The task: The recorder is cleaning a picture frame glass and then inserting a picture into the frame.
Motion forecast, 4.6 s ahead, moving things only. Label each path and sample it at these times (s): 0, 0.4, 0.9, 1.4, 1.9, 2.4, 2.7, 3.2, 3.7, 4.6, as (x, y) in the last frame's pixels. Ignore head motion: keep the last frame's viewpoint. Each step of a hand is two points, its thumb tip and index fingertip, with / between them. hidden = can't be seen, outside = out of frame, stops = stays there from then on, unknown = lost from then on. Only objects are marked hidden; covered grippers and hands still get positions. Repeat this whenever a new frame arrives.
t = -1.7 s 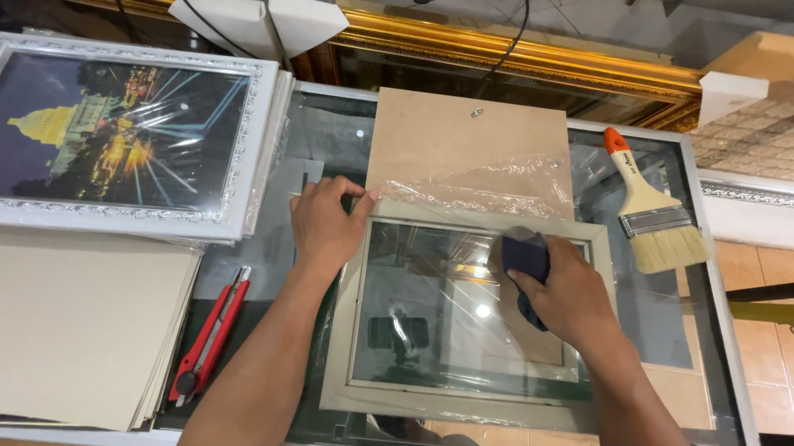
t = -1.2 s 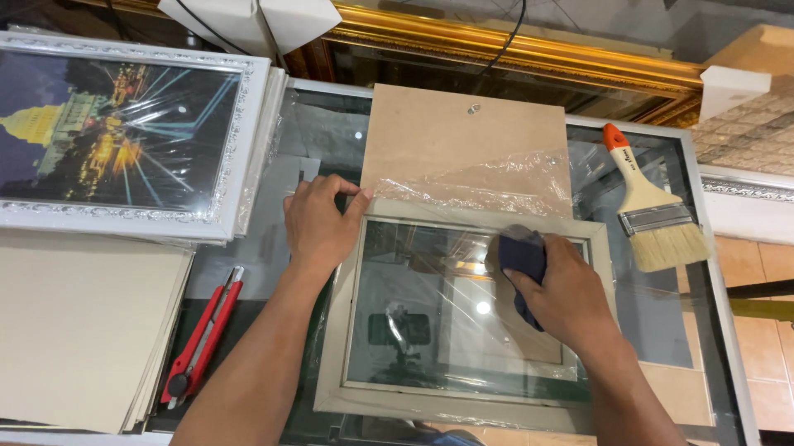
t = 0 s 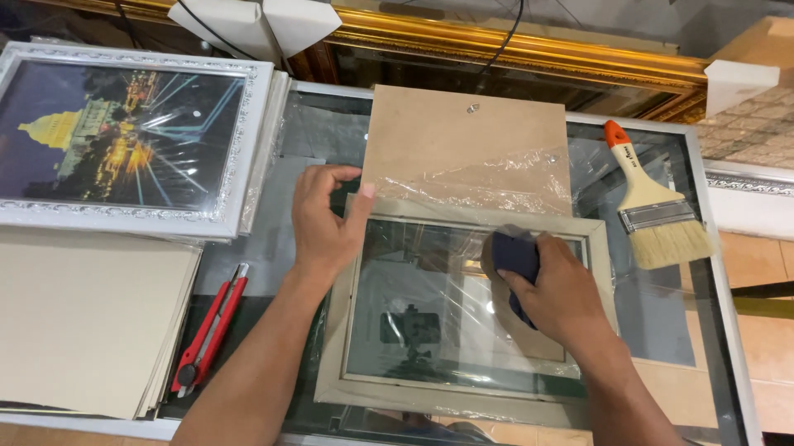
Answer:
dark navy cloth: (516, 265) (474, 298) (474, 298) (458, 285) (421, 286) (357, 268) (418, 233) (534, 243) (368, 281) (427, 293)
left hand: (371, 182)/(361, 177) (474, 329)/(477, 269) (449, 276)/(461, 260) (440, 256)/(465, 236) (438, 279)/(434, 228) (364, 265)/(343, 222) (428, 246)/(403, 226) (545, 272)/(553, 252) (363, 294)/(356, 225) (415, 304)/(413, 258)
right hand: (504, 274)/(533, 245) (494, 328)/(486, 281) (502, 337)/(485, 286) (469, 318)/(470, 298) (467, 326)/(462, 267) (516, 217)/(513, 172) (572, 233)/(568, 211) (580, 230)/(564, 217) (575, 238)/(559, 219) (592, 222)/(561, 218)

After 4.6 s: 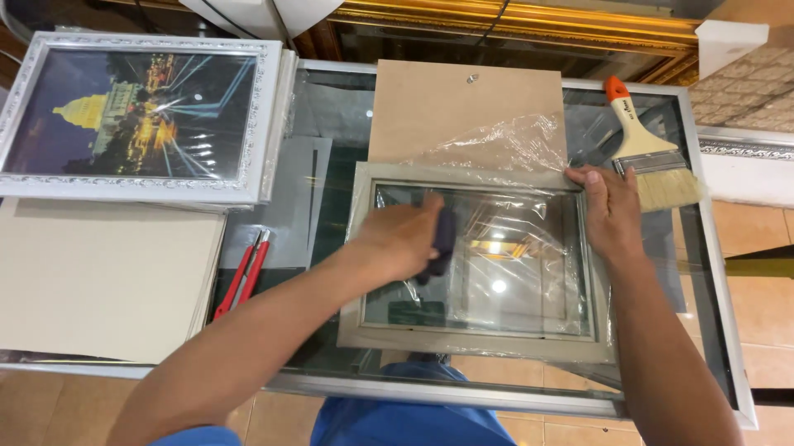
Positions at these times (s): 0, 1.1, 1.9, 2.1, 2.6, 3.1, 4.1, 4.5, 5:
dark navy cloth: (440, 243) (400, 271) (579, 290) (455, 280) (544, 268) (503, 260) (591, 244) (396, 215) (572, 226)
left hand: (429, 251)/(426, 212) (387, 285)/(392, 243) (559, 304)/(559, 269) (440, 289)/(443, 250) (522, 283)/(517, 247) (488, 269)/(482, 237) (561, 252)/(554, 214) (384, 223)/(369, 188) (544, 234)/(532, 195)
right hand: (594, 173)/(566, 173) (595, 170)/(567, 169) (593, 167)/(567, 165) (592, 169)/(565, 168) (598, 166)/(570, 166) (597, 167)/(567, 167) (610, 166)/(571, 166) (604, 167)/(568, 168) (612, 167)/(580, 154)

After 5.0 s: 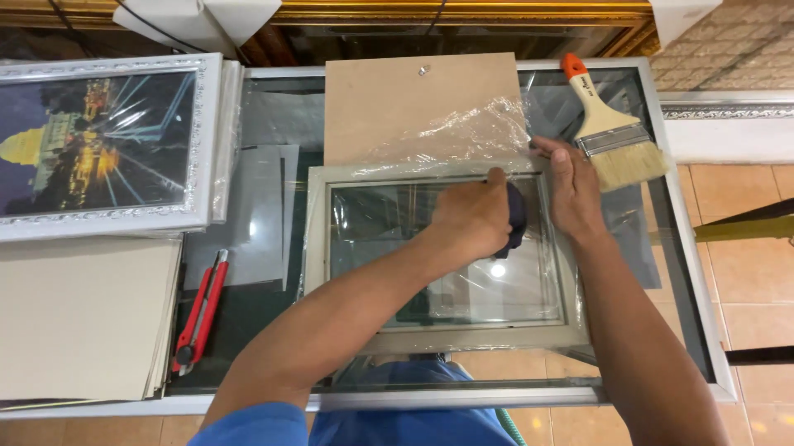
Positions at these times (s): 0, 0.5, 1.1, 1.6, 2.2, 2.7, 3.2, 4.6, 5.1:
dark navy cloth: (512, 218) (577, 258) (470, 346) (531, 313) (448, 331) stops
paintbrush with orange-tipped handle: (607, 121) (607, 121) (607, 121) (607, 121) (607, 121) (387, 195) (551, 183) (543, 275) (348, 151)
left hand: (504, 225)/(490, 187) (538, 264)/(526, 228) (483, 303)/(517, 233) (349, 305)/(315, 246) (314, 308)/(299, 268) (316, 304)/(305, 264) (316, 307)/(306, 266) (316, 311)/(303, 267) (374, 364)/(307, 269)
right hand: (563, 151)/(532, 141) (569, 154)/(539, 135) (500, 288)/(481, 218) (590, 274)/(606, 235) (563, 157)/(619, 107) (340, 266)/(355, 183) (548, 243)/(564, 156) (506, 294)/(500, 256) (345, 176)/(334, 139)

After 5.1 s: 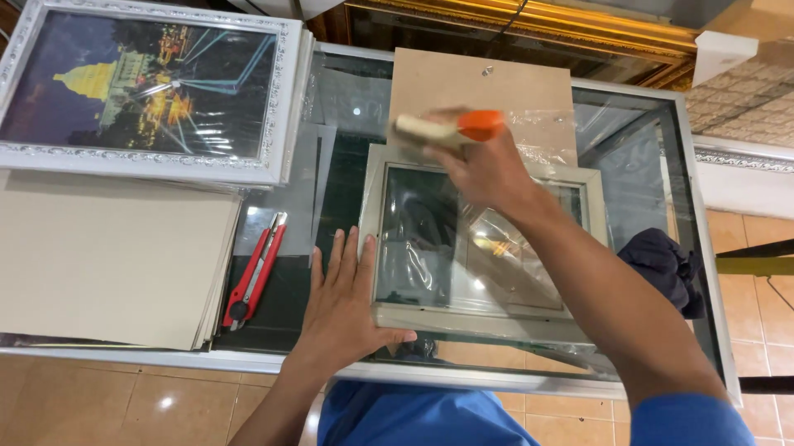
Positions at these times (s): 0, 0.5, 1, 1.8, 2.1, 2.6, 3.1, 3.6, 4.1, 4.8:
paintbrush with orange-tipped handle: (432, 131) (481, 204) (514, 292) (597, 245) (524, 258) (425, 247) (430, 230) (588, 182) (441, 294) (429, 255)
left hand: (417, 339)/(367, 239) (419, 342)/(370, 244) (418, 342)/(370, 242) (398, 199)/(386, 163) (386, 172)/(390, 139) (383, 173)/(386, 140) stops
right hand: (433, 153)/(431, 116) (478, 230)/(466, 195) (530, 321)/(496, 305) (592, 256)/(577, 244) (534, 271)/(515, 253) (432, 262)/(412, 233) (431, 239)/(415, 221) (585, 199)/(587, 165) (444, 303)/(405, 277) (416, 275)/(431, 275)

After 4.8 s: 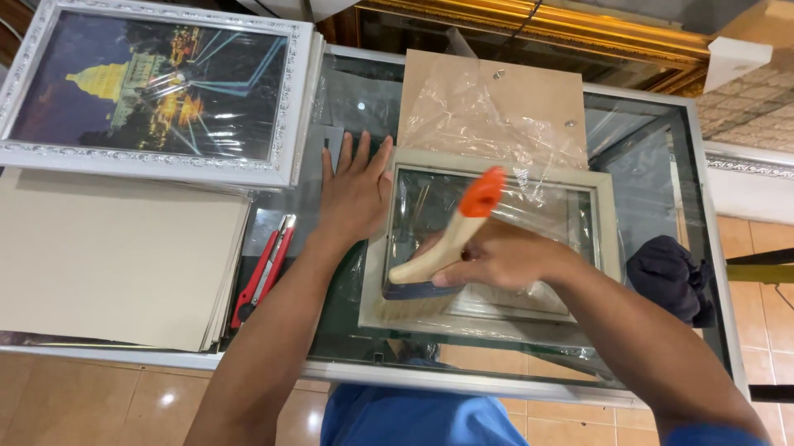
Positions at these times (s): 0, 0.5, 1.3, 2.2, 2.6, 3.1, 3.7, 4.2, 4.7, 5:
paintbrush with orange-tipped handle: (437, 258) (515, 240) (663, 181) (536, 188) (552, 259) (743, 253) (664, 144) (662, 148) (677, 145) (677, 145)
cream picture sheet: (112, 263) (112, 263) (112, 263) (112, 263) (112, 263) (112, 263) (110, 261) (105, 265) (170, 265) (612, 218)
left hand: (386, 173)/(388, 141) (385, 178)/(387, 141) (390, 178)/(389, 142) (386, 171)/(387, 140) (387, 178)/(386, 142) (387, 170)/(375, 126) (55, 227)/(22, 244) (65, 236)/(16, 252) (89, 204)/(101, 218) (397, 141)/(393, 153)
right hand: (425, 278)/(438, 278) (519, 269)/(500, 251) (629, 194)/(612, 166) (492, 209)/(488, 168) (501, 266)/(489, 215) (697, 239)/(697, 224) (635, 137)/(663, 154) (640, 132)/(672, 154) (595, 141)/(624, 116) outside/(716, 154)

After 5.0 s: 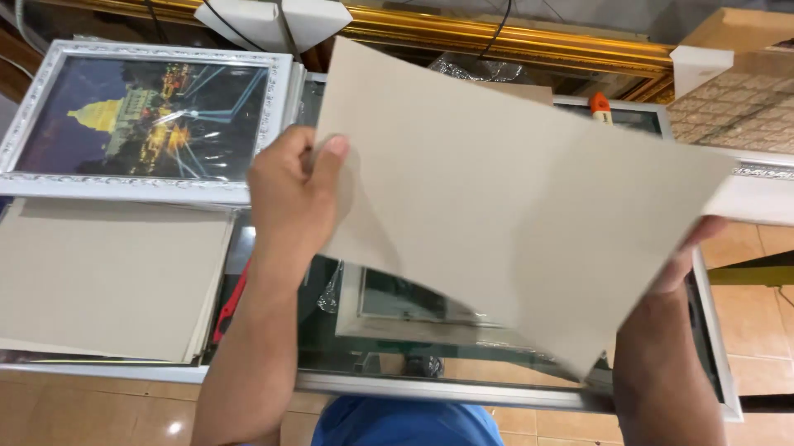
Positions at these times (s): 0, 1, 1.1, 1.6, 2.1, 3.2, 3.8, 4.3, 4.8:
cream picture sheet: (515, 204) (520, 177) (485, 197) (468, 231) (464, 240) (446, 227) stops
clear plastic wrap: (478, 69) (478, 69) (478, 69) (478, 69) (478, 69) (442, 112) (453, 215) (464, 220) (457, 232)
left hand: (338, 147)/(337, 159) (380, 189)/(371, 176) (376, 205)/(367, 202) (435, 262)/(408, 209) (464, 287)/(442, 202) (468, 289)/(440, 206) (441, 228)/(427, 224) (473, 324)/(484, 244) (477, 338)/(485, 271)
right hand: (725, 222)/(642, 146) (630, 207)/(627, 202) (585, 222)/(576, 206) (511, 241)/(514, 210) (478, 270)/(488, 207) (493, 83)/(491, 85) (505, 282)/(492, 275) (512, 283)/(497, 270) (483, 136)/(484, 103)

